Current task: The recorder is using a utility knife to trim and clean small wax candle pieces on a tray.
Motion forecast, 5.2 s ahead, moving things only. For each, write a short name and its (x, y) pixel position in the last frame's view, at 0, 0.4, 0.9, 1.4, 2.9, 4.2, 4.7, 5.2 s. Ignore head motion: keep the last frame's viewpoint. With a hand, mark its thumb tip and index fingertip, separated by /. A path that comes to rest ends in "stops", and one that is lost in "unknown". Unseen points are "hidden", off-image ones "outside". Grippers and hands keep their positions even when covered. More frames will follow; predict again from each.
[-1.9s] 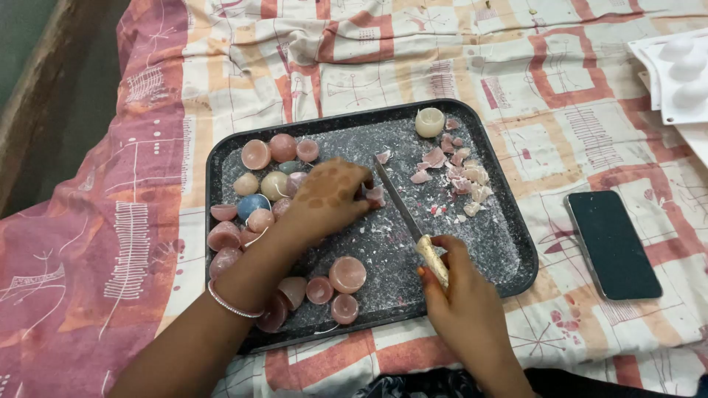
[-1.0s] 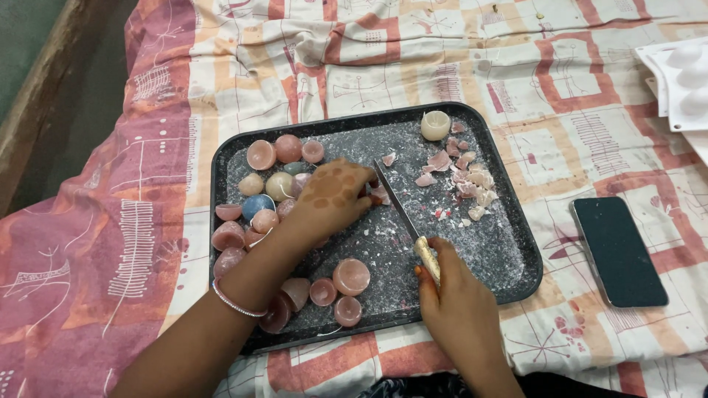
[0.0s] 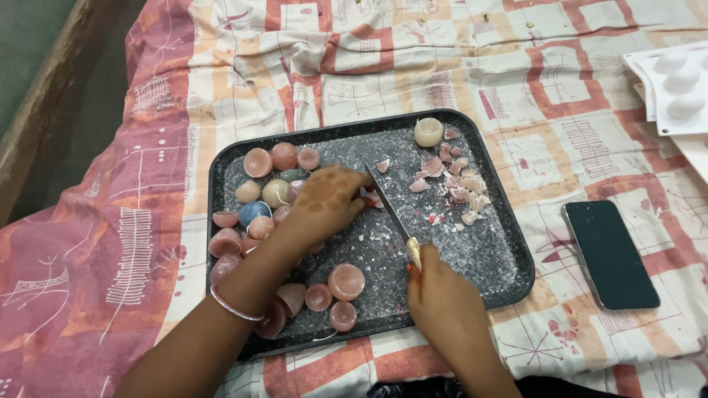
pink wax candle piece: (374, 199) (374, 197) (374, 195) (376, 193) (371, 184) (372, 190) stops
left hand: (370, 202)/(369, 189) (376, 211)/(370, 187) (369, 189)/(365, 188) (371, 202)/(369, 180) (364, 192)/(371, 170) (418, 134)/(378, 125) (430, 136)/(380, 134) (429, 136)/(381, 130)
right hand: (411, 268)/(424, 263) (412, 261)/(423, 251) (406, 259)/(418, 250) (407, 257)/(419, 254) (408, 257)/(418, 225) (408, 264)/(422, 266) stops

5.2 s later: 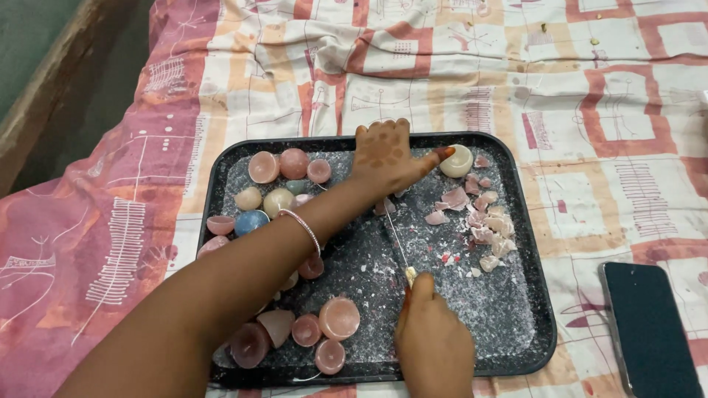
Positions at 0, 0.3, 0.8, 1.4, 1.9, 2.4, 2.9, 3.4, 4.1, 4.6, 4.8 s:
knife with cream handle: (402, 252) (400, 247) (399, 248) (397, 247) (390, 245) (400, 258) (443, 284) (428, 258) (449, 372) (426, 359) (495, 318)
pink wax candle piece: (384, 206) (384, 206) (384, 206) (384, 206) (384, 206) (397, 214) (443, 226) (440, 223) hidden hidden hidden
left hand: (455, 154)/(402, 137) (454, 156)/(405, 141) (453, 162)/(407, 142) (442, 154)/(400, 138) (422, 117)/(419, 118) (431, 122)/(413, 136) (430, 125)/(411, 118) (427, 119)/(413, 117) (423, 129)/(431, 126) (428, 131)/(439, 123) (432, 132)/(434, 131)
right hand: (409, 293)/(422, 296) (412, 295)/(423, 294) (408, 289)/(420, 293) (402, 281)/(417, 289) (398, 284)/(415, 287) (401, 293)/(417, 298) (441, 320)/(457, 330) (425, 290)/(443, 295) outside/(482, 384) outside/(456, 367) (511, 367)/(522, 329)

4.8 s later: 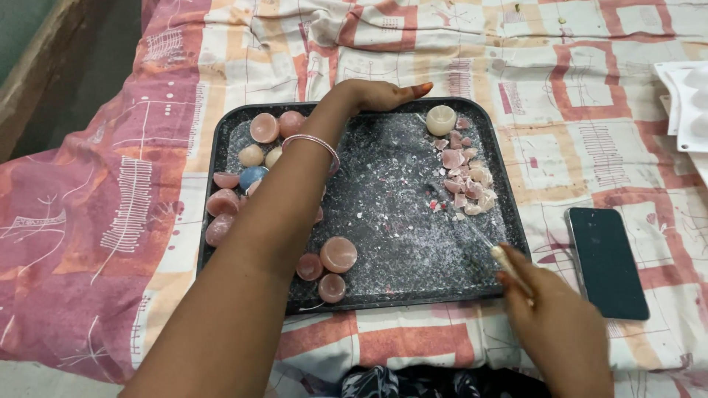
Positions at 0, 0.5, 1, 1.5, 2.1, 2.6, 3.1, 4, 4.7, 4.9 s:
knife with cream handle: (485, 240) (489, 222) (502, 235) (450, 282) (452, 277) (455, 274) (452, 265) (450, 274) (465, 266) (484, 262)
left hand: (428, 87)/(427, 93) (436, 92)/(407, 96) (432, 102)/(403, 98) (428, 102)/(399, 100) (429, 101)/(403, 101) (432, 103)/(403, 97) (438, 103)/(406, 104) (429, 104)/(399, 100) (418, 88)/(400, 88) (394, 86)/(379, 66)
right hand: (498, 276)/(506, 247) (504, 265)/(509, 235) (523, 274)/(538, 250) (500, 324)/(497, 290) (486, 319)/(484, 290) (497, 317)/(489, 279) (491, 306)/(481, 267) (494, 323)/(484, 284) (509, 318)/(496, 278) (498, 318)/(494, 279)

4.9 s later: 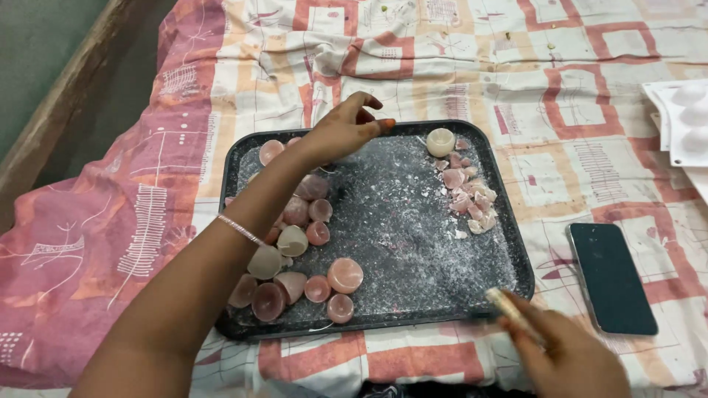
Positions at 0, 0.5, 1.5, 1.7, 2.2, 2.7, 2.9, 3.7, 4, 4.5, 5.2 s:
knife with cream handle: (482, 284) (516, 276) (548, 287) (533, 276) (488, 243) (490, 239) (488, 243) (474, 238) (473, 235) (403, 237) (396, 239)
grey-green wax candle piece: hidden hidden hidden hidden (301, 178) (302, 177) (304, 178) (381, 214) (379, 211) (379, 205) (376, 200)
left hand: (391, 124)/(377, 106) (351, 157)/(345, 151) (349, 159)/(340, 151) (348, 159)/(342, 155) (327, 125)/(317, 129) (301, 177)/(296, 168) (303, 176)/(298, 170) (370, 203)/(375, 200) (372, 212)/(377, 201) (377, 216)/(370, 203) (395, 150)/(379, 145)
right hand: (498, 339)/(493, 301) (533, 331)/(539, 301) (577, 338)/(585, 316) (547, 330)/(557, 312) (489, 282)/(500, 274) (495, 281)/(505, 275) (494, 282)/(503, 275) (483, 277)/(494, 266) (479, 273)/(492, 264) (407, 271)/(416, 237) (402, 274)/(413, 257)

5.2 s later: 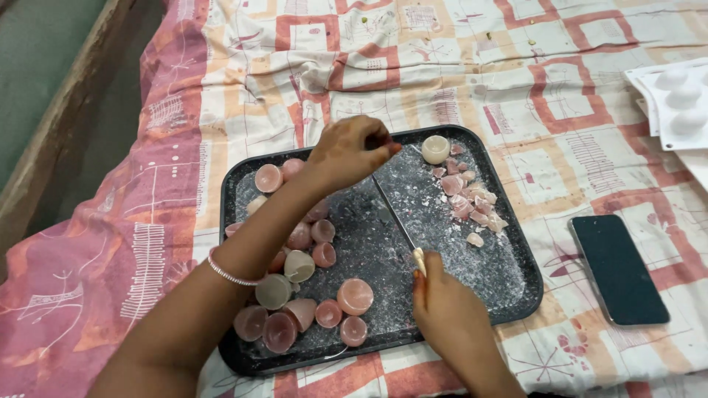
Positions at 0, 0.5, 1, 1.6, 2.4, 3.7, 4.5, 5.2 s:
knife with cream handle: (409, 240) (409, 238) (411, 233) (409, 228) (409, 223) (415, 218) (417, 221) (423, 219)
grey-green wax candle piece: (382, 199) (382, 199) (382, 199) (382, 199) (382, 199) (382, 191) (381, 189) (377, 185)
left hand: (401, 149)/(382, 146) (429, 144)/(389, 137) (440, 150)/(391, 139) (435, 150)/(385, 134) (437, 147)/(393, 137) (391, 198)/(384, 186) (392, 193)/(376, 193) (390, 195)/(383, 177)
right hand: (420, 274)/(429, 257) (418, 272)/(430, 273) (419, 266)/(433, 268) (423, 258)/(433, 258) (418, 250)/(430, 252) (421, 247)/(433, 252) stops

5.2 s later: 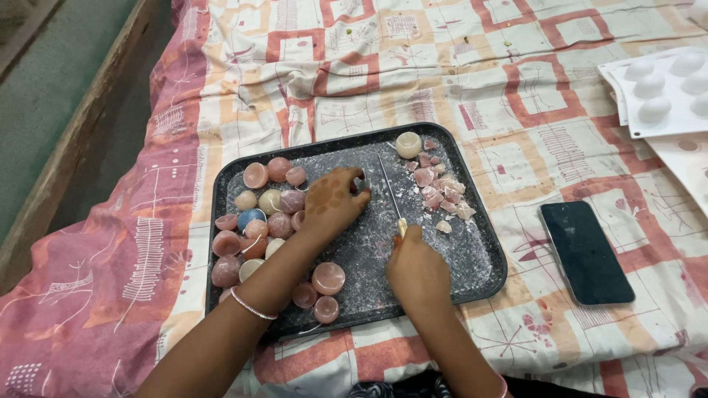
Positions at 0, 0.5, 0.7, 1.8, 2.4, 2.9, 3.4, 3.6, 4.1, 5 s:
grey-green wax candle piece: (358, 185) (341, 182) (341, 181) (365, 189) (372, 196) stops
left hand: (366, 191)/(361, 175) (349, 186)/(336, 176) (345, 183)/(334, 175) (366, 200)/(362, 187) (381, 161)/(364, 146) (398, 131)/(359, 129) (405, 131)/(370, 142) (405, 133)/(370, 143) (403, 131)/(370, 142) (400, 129)/(369, 131)
right hand: (397, 239)/(411, 244) (394, 245)/(409, 248) (411, 253)/(423, 249) (400, 244)/(415, 248) (399, 246)/(414, 252) (401, 245)/(416, 252) (400, 246)/(414, 249) (401, 241)/(415, 248) (404, 239)/(419, 243) (405, 234)/(422, 241)

